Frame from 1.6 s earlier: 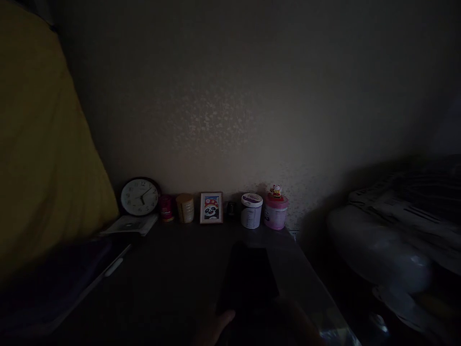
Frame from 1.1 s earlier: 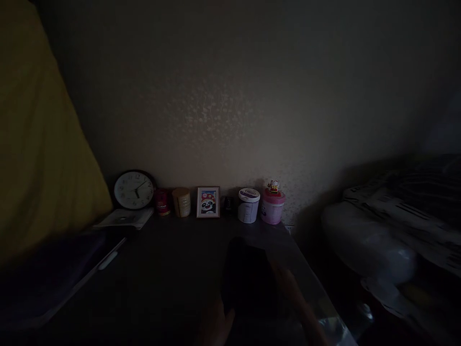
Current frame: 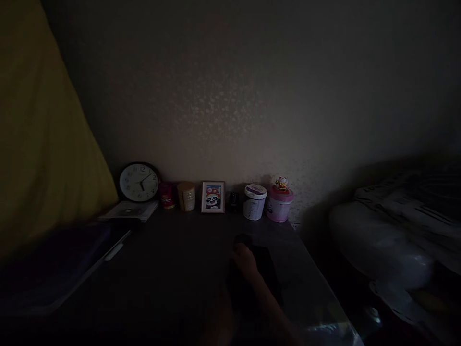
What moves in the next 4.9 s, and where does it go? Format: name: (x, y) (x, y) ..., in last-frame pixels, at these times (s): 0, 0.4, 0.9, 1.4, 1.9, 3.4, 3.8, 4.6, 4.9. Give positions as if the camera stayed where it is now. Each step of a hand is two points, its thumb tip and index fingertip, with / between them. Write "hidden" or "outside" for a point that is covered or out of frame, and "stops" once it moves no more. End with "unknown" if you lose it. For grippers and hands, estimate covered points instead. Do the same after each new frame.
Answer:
right hand: (234, 251)/(234, 249) (231, 253)/(230, 256) (229, 269)/(223, 270) (235, 244)/(232, 248) (270, 244)/(267, 244) (232, 257)/(229, 257) (229, 261)/(226, 264) (233, 254)/(227, 253) (236, 239)/(231, 240)

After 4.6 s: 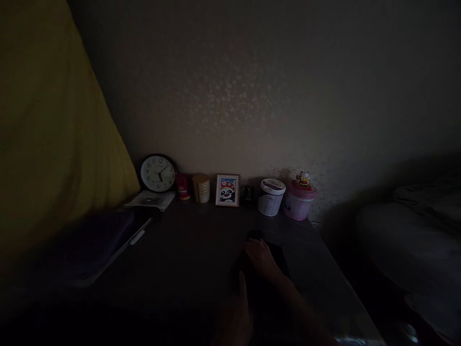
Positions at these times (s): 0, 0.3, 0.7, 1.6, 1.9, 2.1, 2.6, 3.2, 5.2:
black folding umbrella: (258, 269) (257, 271) (263, 271) (255, 269) (256, 268) (257, 267) (258, 265) (255, 266) (249, 266)
left hand: (243, 306)/(241, 272) (245, 307)/(240, 273) (246, 308)/(241, 273) (253, 303)/(244, 285) (253, 300)/(245, 284) (252, 301)/(244, 284) (252, 299)/(245, 281) (243, 306)/(239, 272) (243, 296)/(235, 271)
right hand: (249, 251)/(242, 249) (251, 236)/(246, 235) (286, 247)/(282, 248) (259, 257)/(259, 248) (245, 259)/(245, 250) (243, 261)/(242, 256) (239, 263)/(235, 265) (246, 254)/(239, 254) (252, 252)/(252, 241)

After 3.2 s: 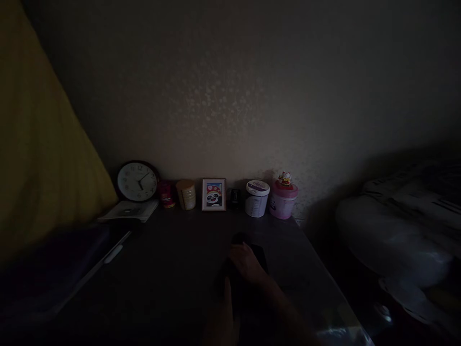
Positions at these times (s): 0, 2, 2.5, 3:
left hand: (231, 313)/(226, 277) (231, 302)/(222, 276) (237, 302)/(229, 286) unknown
right hand: (232, 257)/(226, 259) (239, 255)/(238, 244) (232, 257)/(231, 252) (229, 261)/(223, 266)

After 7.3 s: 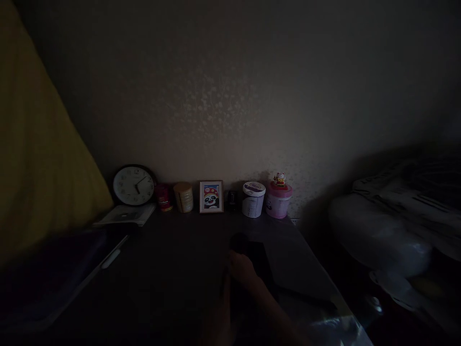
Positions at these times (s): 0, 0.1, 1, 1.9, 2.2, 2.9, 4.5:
right hand: (228, 260)/(226, 259) (228, 264)/(223, 264) (241, 235)/(237, 235) (249, 262)/(249, 251) (235, 259)/(235, 248) (223, 268)/(220, 273) unknown

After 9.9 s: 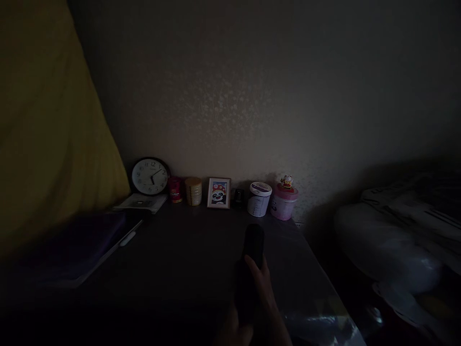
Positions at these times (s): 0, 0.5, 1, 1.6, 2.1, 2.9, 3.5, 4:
right hand: (249, 256)/(255, 248) (249, 256)/(254, 250) (249, 256)/(255, 251) (246, 259)/(256, 251) (243, 264)/(237, 263) (244, 257)/(241, 261) (240, 253)/(237, 255) (246, 257)/(239, 253)

